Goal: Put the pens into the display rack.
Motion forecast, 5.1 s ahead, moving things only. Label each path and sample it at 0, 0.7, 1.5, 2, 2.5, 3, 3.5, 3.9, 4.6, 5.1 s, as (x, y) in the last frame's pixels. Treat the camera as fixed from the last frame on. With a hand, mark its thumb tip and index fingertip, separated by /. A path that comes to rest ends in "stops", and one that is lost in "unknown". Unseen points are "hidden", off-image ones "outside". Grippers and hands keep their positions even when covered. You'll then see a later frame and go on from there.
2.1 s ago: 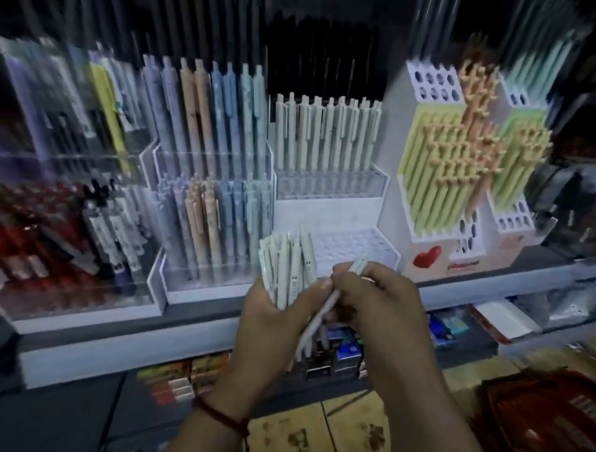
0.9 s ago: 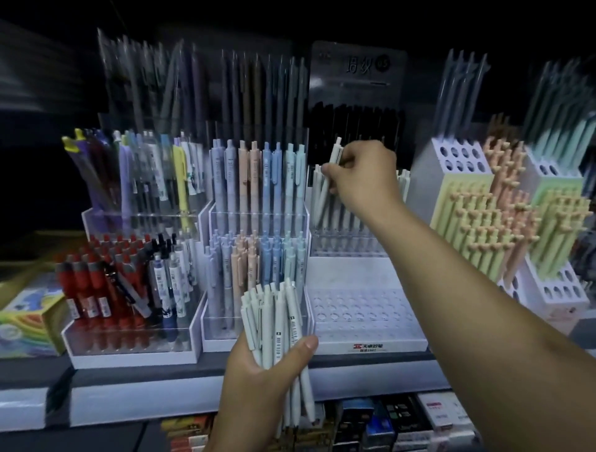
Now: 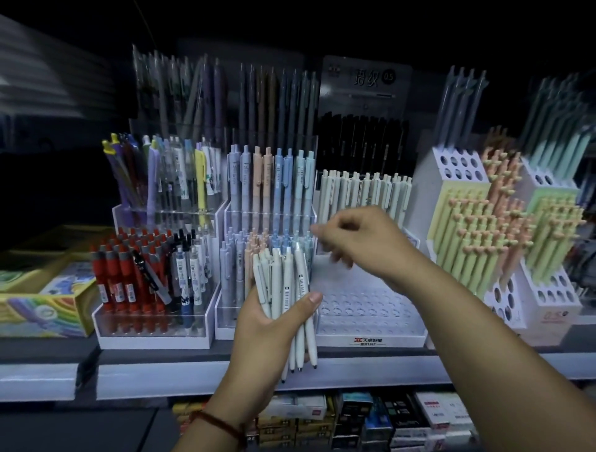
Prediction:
bunch of white pens: (286, 298) (284, 287) (277, 286) (289, 278) (284, 288) (292, 283) (319, 271) (310, 283) (308, 287) (331, 283)
white click pen: hidden hidden hidden (364, 197) (347, 209) (346, 212) hidden hidden hidden hidden
white click pen: hidden hidden hidden hidden hidden hidden (336, 270) (378, 187) (357, 212) hidden
left hand: (316, 292)/(299, 274) (310, 281)/(301, 277) (304, 279)/(293, 279) (315, 278)/(306, 273) (306, 290)/(297, 279) (319, 285)/(310, 281) (344, 272)/(344, 273) (333, 293)/(327, 288) (332, 292)/(324, 290) (362, 289)/(350, 286)
right hand: (314, 231)/(324, 243) (363, 174)/(361, 179) (316, 237)/(327, 259) (375, 182)/(370, 190) (352, 196)/(358, 210) (343, 206)/(359, 220) (332, 248)/(332, 248) (390, 165)/(393, 168) (352, 216)/(369, 216) (373, 205)/(369, 211)

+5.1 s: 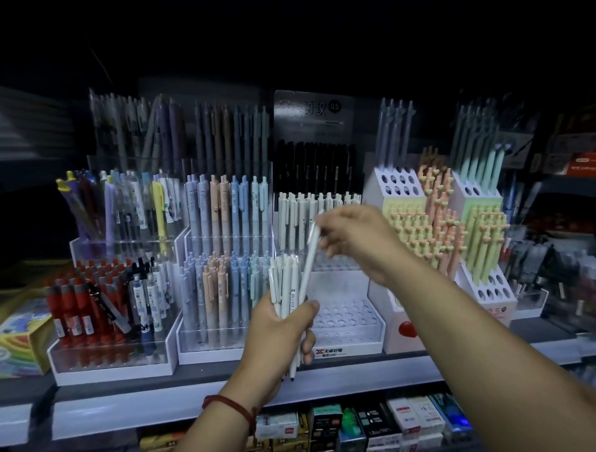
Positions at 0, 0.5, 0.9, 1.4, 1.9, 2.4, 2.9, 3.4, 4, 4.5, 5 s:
bunch of white pens: (286, 298) (292, 304) (288, 308) (293, 294) (294, 279) (304, 257) (298, 260) (309, 258) (315, 259) (308, 260) (307, 259)
white click pen: (309, 261) (328, 209) (322, 227) (327, 229) hidden hidden hidden hidden hidden hidden hidden
white click pen: hidden hidden hidden hidden (311, 272) (340, 216) (331, 231) hidden hidden hidden hidden
white click pen: hidden hidden hidden hidden hidden hidden hidden hidden (333, 247) (353, 223) (344, 226)
left hand: (314, 302)/(304, 300) (315, 313)/(307, 307) (314, 316)/(304, 312) (318, 302)/(310, 298) (330, 287)/(315, 284) (326, 255)/(317, 257) (324, 266)/(318, 268) (331, 268)/(310, 259) (337, 262)/(329, 265) (328, 262)/(312, 263) (328, 262)/(315, 262)
right hand: (320, 223)/(317, 229) (334, 179)/(335, 185) (324, 198)/(327, 206) (324, 213)/(334, 215) (310, 257)/(314, 259) (347, 191)/(349, 189) (332, 213)/(338, 222) (320, 261)/(323, 253) (329, 234)/(333, 243) (352, 203)/(362, 204) (339, 224)/(351, 225)

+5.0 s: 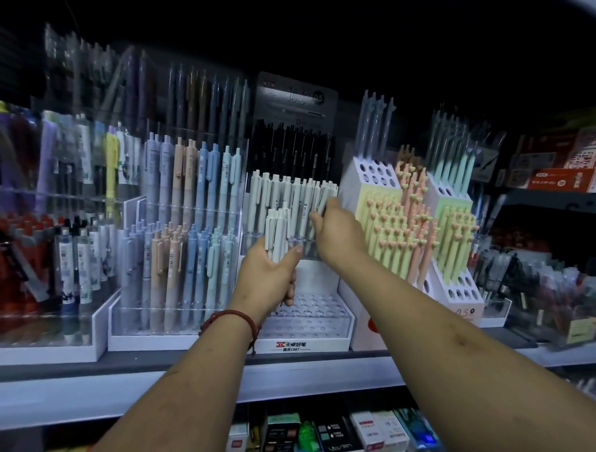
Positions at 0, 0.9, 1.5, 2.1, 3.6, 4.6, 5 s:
white click pen: hidden hidden (334, 191) (326, 214) hidden hidden hidden
white click pen: hidden hidden hidden hidden (291, 237) (341, 189) (333, 204)
left hand: (299, 245)/(285, 245) (301, 241)/(285, 246) (303, 249)/(279, 247) (301, 247)/(282, 248) (308, 245)/(299, 249) (304, 250)/(290, 244) (307, 250)/(296, 252)
right hand: (313, 210)/(326, 214) (302, 218)/(299, 222) (351, 182)/(343, 192) (339, 206)/(334, 216) (297, 236)/(287, 214) (352, 171)/(344, 157) (356, 192)/(338, 184)

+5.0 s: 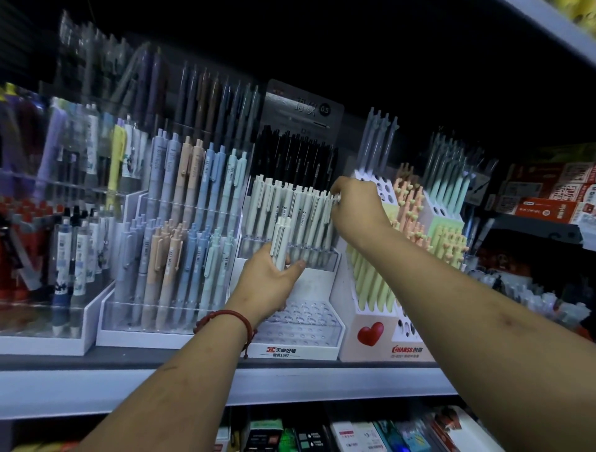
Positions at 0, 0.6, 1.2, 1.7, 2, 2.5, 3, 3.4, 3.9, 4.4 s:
bunch of white pens: (280, 247) (278, 247) (280, 245) (275, 277) (274, 303) (251, 339) (204, 281) (172, 272) (166, 271) (217, 261)
white click pen: (332, 214) (332, 229) hidden hidden hidden hidden hidden hidden hidden hidden
white click pen: hidden hidden hidden hidden hidden (283, 347) (291, 178) (258, 198) (252, 214) hidden
left hand: (304, 257)/(293, 259) (299, 255)/(288, 259) (296, 267)/(295, 250) (286, 311)/(285, 300) (288, 333)/(285, 322) (273, 372)/(268, 359) (233, 295)/(212, 306) (200, 270)/(185, 295) (199, 266)/(181, 296) (248, 262)/(244, 274)
right hand: (355, 205)/(338, 196) (358, 212)/(346, 212) (278, 239)/(292, 243) (276, 276)/(282, 287) (266, 325)/(279, 325) (280, 344)/(285, 351) (299, 171)/(301, 175) (261, 194)/(267, 204) (254, 208)/(264, 218) (243, 234)/(242, 238)

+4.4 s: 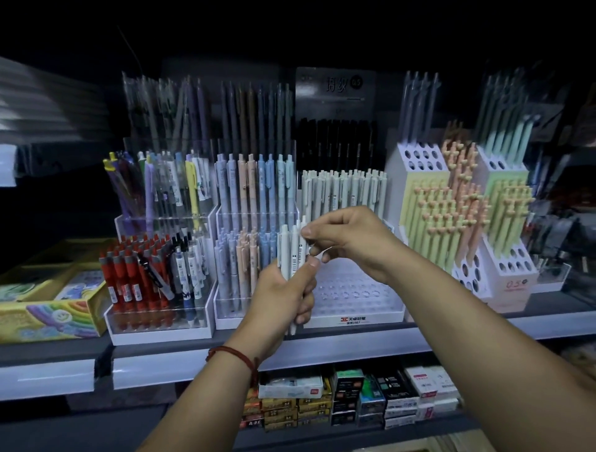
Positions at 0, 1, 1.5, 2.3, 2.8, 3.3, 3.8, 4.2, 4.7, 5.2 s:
bunch of white pens: (290, 261) (273, 278) (272, 280) (287, 275) (283, 267) (283, 267) (303, 257) (294, 260) (286, 264) (288, 263)
white click pen: (303, 250) (323, 187) (318, 206) hidden hidden hidden hidden hidden hidden hidden
white click pen: hidden hidden hidden (342, 190) (331, 204) (328, 208) hidden hidden hidden hidden
white click pen: hidden hidden hidden hidden hidden hidden (330, 219) (349, 194) (341, 205) (338, 207)
left hand: (314, 258)/(313, 268) (294, 272)/(288, 281) (291, 273)/(281, 278) (310, 268)/(321, 279) (303, 259)/(315, 269) (305, 258)/(317, 269) (324, 245)/(340, 256) (311, 250)/(326, 263) (303, 253)/(318, 267) (305, 250)/(320, 264)
right hand: (306, 236)/(305, 238) (330, 161)/(336, 173) (321, 186)/(328, 199) (356, 173)/(354, 179) (336, 186)/(341, 199) (329, 203)/(347, 211) (337, 194)/(336, 200) (354, 165)/(354, 172) (345, 179)/(350, 188) (341, 182)/(353, 192)

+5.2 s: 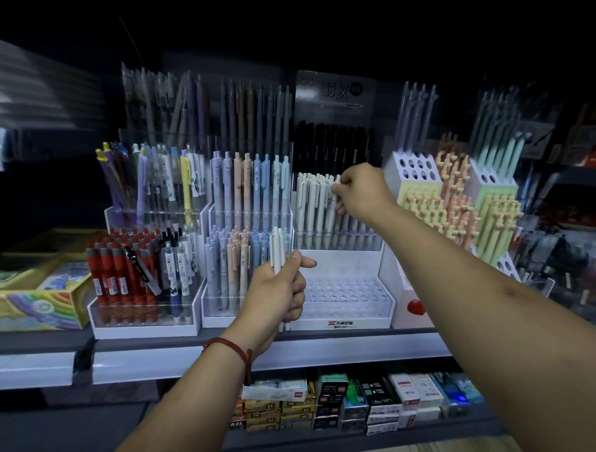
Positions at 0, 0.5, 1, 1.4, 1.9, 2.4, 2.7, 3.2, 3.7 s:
white click pen: hidden hidden (337, 210) (355, 191) (341, 210) (340, 211) hidden hidden hidden
white click pen: hidden hidden (303, 249) (299, 256) (304, 254) (298, 254) (322, 250) (363, 199) (349, 208)
left hand: (296, 252)/(311, 267) (304, 246)/(317, 263) (324, 246)/(336, 256) (317, 257)/(326, 262) (325, 259)/(329, 264) (321, 259)/(325, 264) (334, 256)/(346, 261) (332, 274)/(337, 270) (335, 279)/(337, 272)
right hand: (336, 186)/(347, 197) (328, 202)/(347, 190) (352, 183)/(351, 187) (366, 163)/(367, 167) (342, 187)/(346, 190) (342, 198)/(353, 209) (321, 231)/(332, 242) (374, 175)/(378, 185) (350, 194)/(361, 207)

